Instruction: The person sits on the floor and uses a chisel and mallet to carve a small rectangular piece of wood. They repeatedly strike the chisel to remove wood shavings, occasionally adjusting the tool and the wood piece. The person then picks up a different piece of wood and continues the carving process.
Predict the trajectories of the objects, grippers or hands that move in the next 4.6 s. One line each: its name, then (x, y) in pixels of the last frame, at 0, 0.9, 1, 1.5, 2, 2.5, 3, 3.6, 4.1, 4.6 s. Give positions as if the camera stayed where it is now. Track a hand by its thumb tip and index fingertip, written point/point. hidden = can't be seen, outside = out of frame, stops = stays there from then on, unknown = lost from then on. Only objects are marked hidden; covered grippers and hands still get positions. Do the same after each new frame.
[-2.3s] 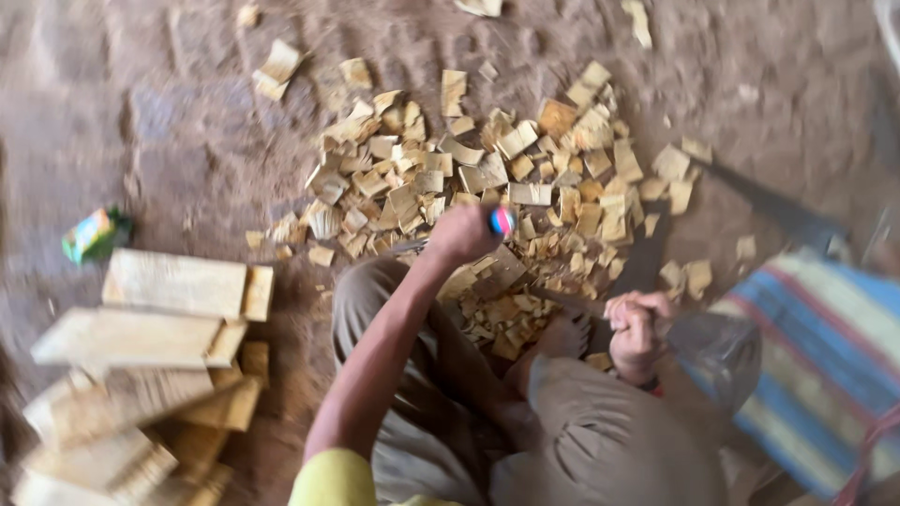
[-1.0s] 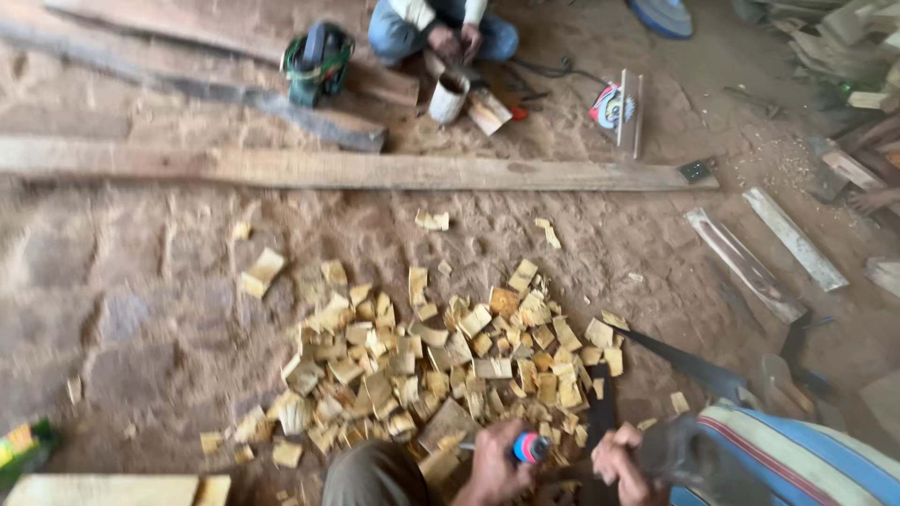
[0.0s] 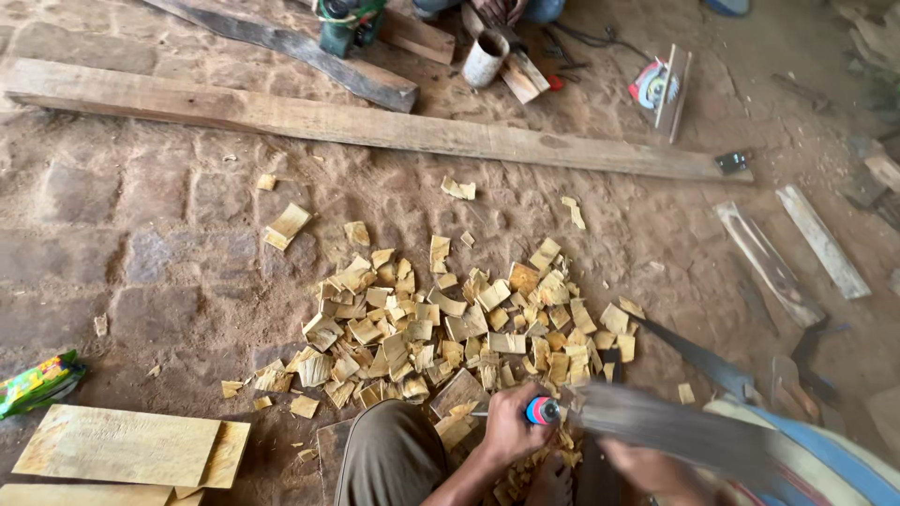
chisel with blue and red handle: (517, 412) (532, 410) (539, 415) (524, 407) (497, 380) (513, 414) (431, 386) (435, 388) (436, 388) (462, 348)
iron-headed mallet with wooden handle: (654, 439) (762, 437) (762, 473) (636, 400) (650, 425) (637, 428) (661, 449) (660, 450) (650, 446) (668, 466)
left hand: (540, 410)/(547, 397) (570, 415)/(560, 398) (576, 431)/(571, 397) (555, 408)/(556, 394) (525, 378)/(524, 376) (543, 415)/(540, 407) (469, 403)/(472, 396) (472, 402)/(474, 399) (483, 397)/(481, 398) (493, 344)/(484, 328)
right hand: (615, 432)/(623, 410) (703, 443)/(703, 442) (748, 435)/(751, 440) (611, 439)/(618, 416) (612, 417)/(615, 422) (591, 413)/(591, 420) (613, 429)/(617, 440) (620, 439)/(618, 439) (618, 435)/(615, 439) (630, 439)/(627, 447)

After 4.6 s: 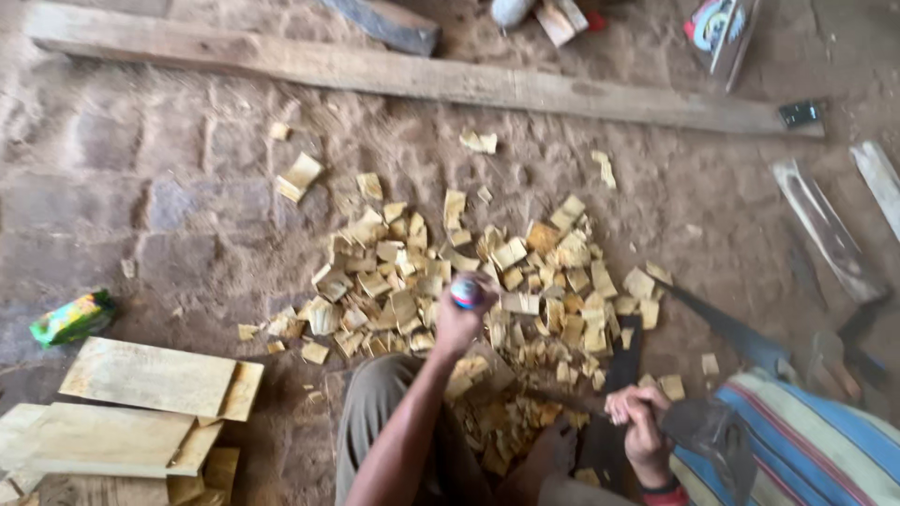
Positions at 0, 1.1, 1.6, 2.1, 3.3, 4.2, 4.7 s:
chisel with blue and red handle: (465, 299) (478, 339) (487, 339) (479, 321) (486, 347) (514, 358) (519, 368)
iron-headed mallet with wooden handle: (672, 429) (678, 439) (676, 428) (675, 421) (676, 441) (670, 444) (641, 375)
left hand: (498, 297)/(489, 280) (504, 341)/(500, 338) (512, 356)/(513, 343) (499, 320)/(499, 322) (511, 354)/(510, 350) (546, 377)/(536, 371) (555, 387)/(553, 371)
right hand: (634, 400)/(631, 407) (632, 409)/(634, 413) (629, 398)/(623, 408) (631, 393)/(627, 403) (630, 410)/(632, 415) (621, 411)/(622, 419) (609, 418)/(628, 419)

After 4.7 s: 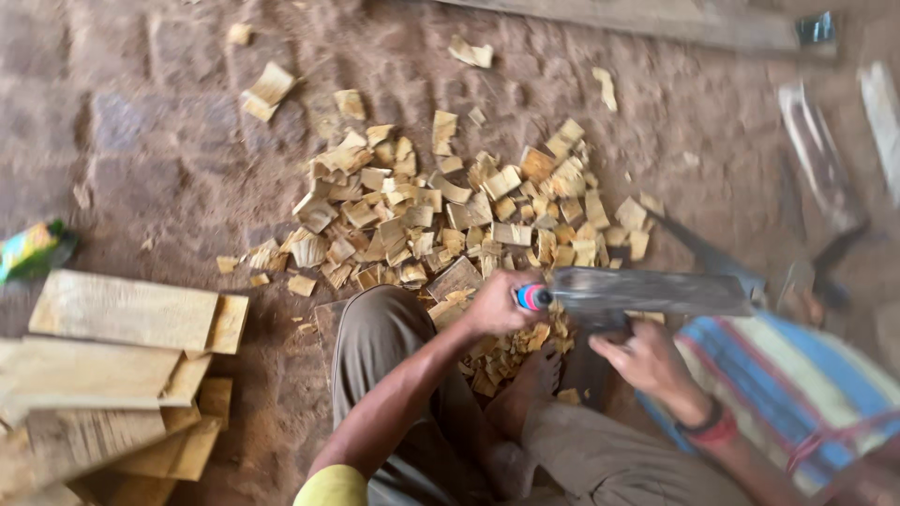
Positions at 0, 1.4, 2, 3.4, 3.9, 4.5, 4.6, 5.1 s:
chisel with blue and red handle: (512, 297) (522, 289) (527, 292) (481, 267) (477, 278) (506, 281) (515, 277) (509, 295)
iron-headed mallet with wooden handle: (633, 302) (702, 290) (652, 297) (660, 349) (642, 359) (633, 367) (631, 365) (678, 346)
left hand: (548, 314)/(546, 299) (559, 285)/(550, 277) (552, 297)/(547, 268) (514, 272)/(507, 269) (500, 289)/(497, 285) (533, 297)/(530, 287) (542, 299)/(542, 284) (534, 316)/(539, 291)
right hand: (599, 342)/(616, 343) (641, 321)/(647, 329) (611, 331)/(612, 326) (608, 318)/(615, 322) (593, 323)/(601, 324) (583, 336)/(589, 338) (582, 335)/(585, 337) (615, 342)/(616, 345)

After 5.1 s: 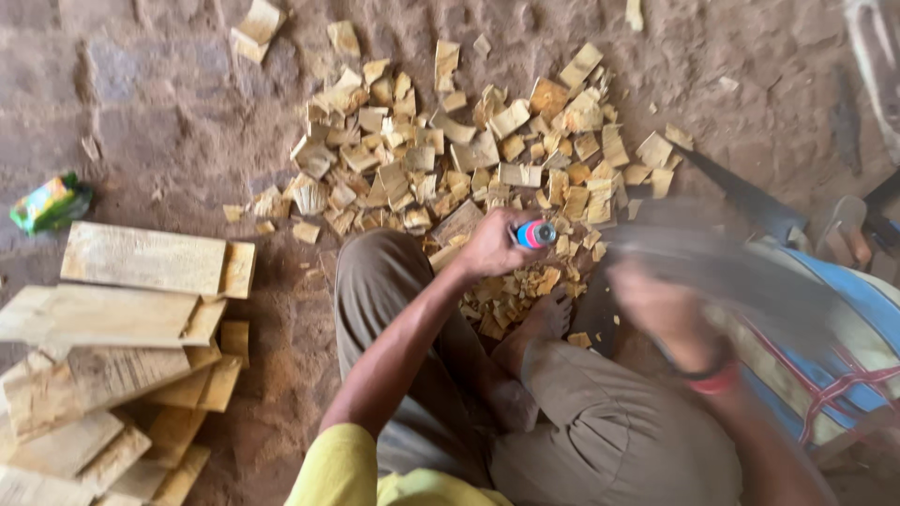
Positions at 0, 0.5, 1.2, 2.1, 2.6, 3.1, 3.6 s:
chisel with blue and red handle: (515, 236) (522, 238) (526, 234) (526, 227) (509, 233) (480, 213) (491, 216)
iron-headed mallet with wooden handle: (689, 281) (732, 275) (799, 265) (756, 243) (639, 227) (674, 280) (663, 296)
left hand: (540, 256)/(547, 231) (559, 247)/(549, 230) (559, 236)/(549, 226) (557, 228)/(547, 208) (544, 245)/(531, 218) (518, 210)/(517, 198) (520, 223)/(517, 218)
right hand: (621, 279)/(621, 282) (707, 286)/(711, 276) (676, 246)/(675, 240) (674, 268)/(678, 257) (592, 271)/(598, 265) (625, 262)/(630, 262) (605, 262)/(613, 264)

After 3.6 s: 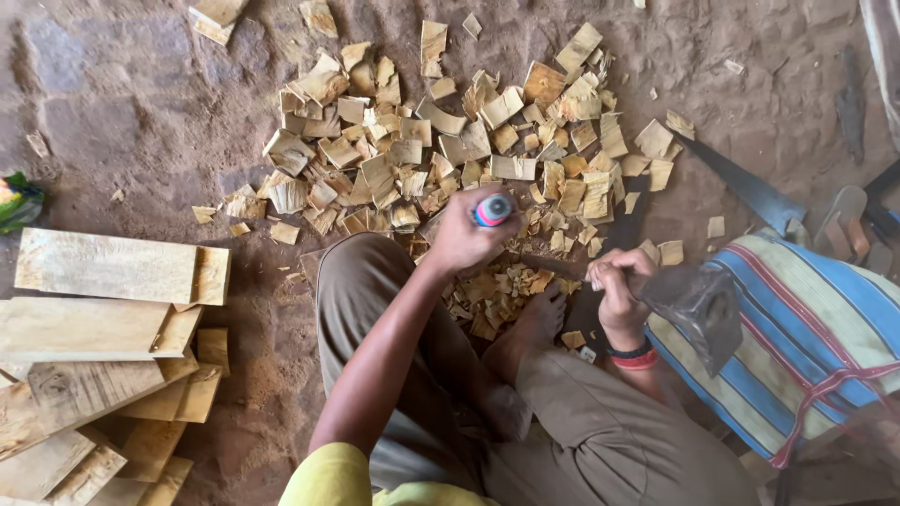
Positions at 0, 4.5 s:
chisel with blue and red handle: (485, 216) (509, 239)
iron-headed mallet with wooden handle: (667, 301) (724, 266)
left hand: (517, 225)/(513, 218) (539, 245)/(530, 222)
right hand: (606, 264)/(615, 266) (676, 224)/(682, 225)

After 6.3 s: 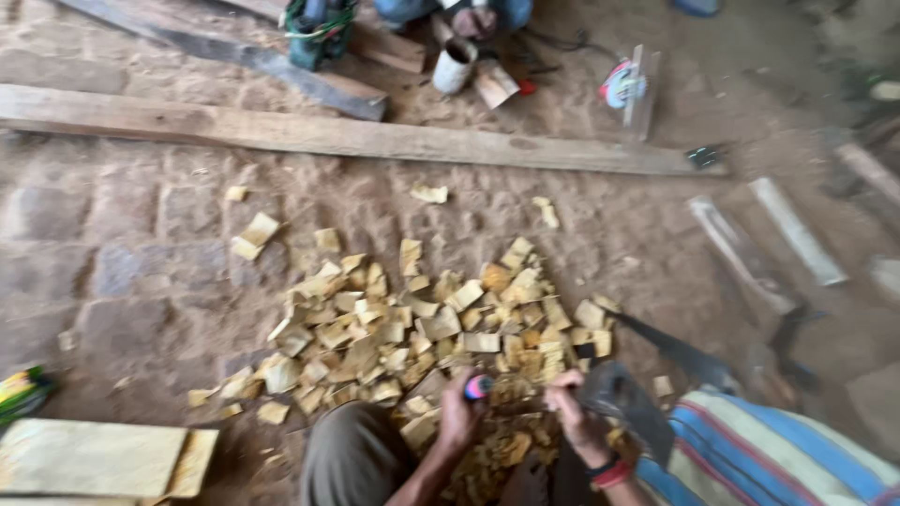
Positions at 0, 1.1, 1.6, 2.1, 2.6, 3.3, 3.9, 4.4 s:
chisel with blue and red handle: (468, 391) (397, 404) (401, 407) (393, 408) (443, 347) (470, 376) (479, 382) (471, 400)
iron-headed mallet with wooden handle: (607, 402) (600, 402) (584, 400) (592, 411) (610, 428) (623, 441) (614, 444) (574, 420)
left hand: (480, 389)/(482, 374) (431, 424)/(428, 399) (436, 428)/(439, 399) (439, 418)/(438, 400) (462, 353)/(456, 339) (501, 393)/(490, 387) (514, 403)/(509, 388) (507, 426)/(509, 405)
right hand: (560, 389)/(560, 395) (549, 380)/(552, 384) (535, 377)/(537, 385) (542, 390)/(544, 396) (558, 406)/(560, 407) (571, 414)/(578, 414) (556, 421)/(562, 425) (565, 443)/(566, 428)

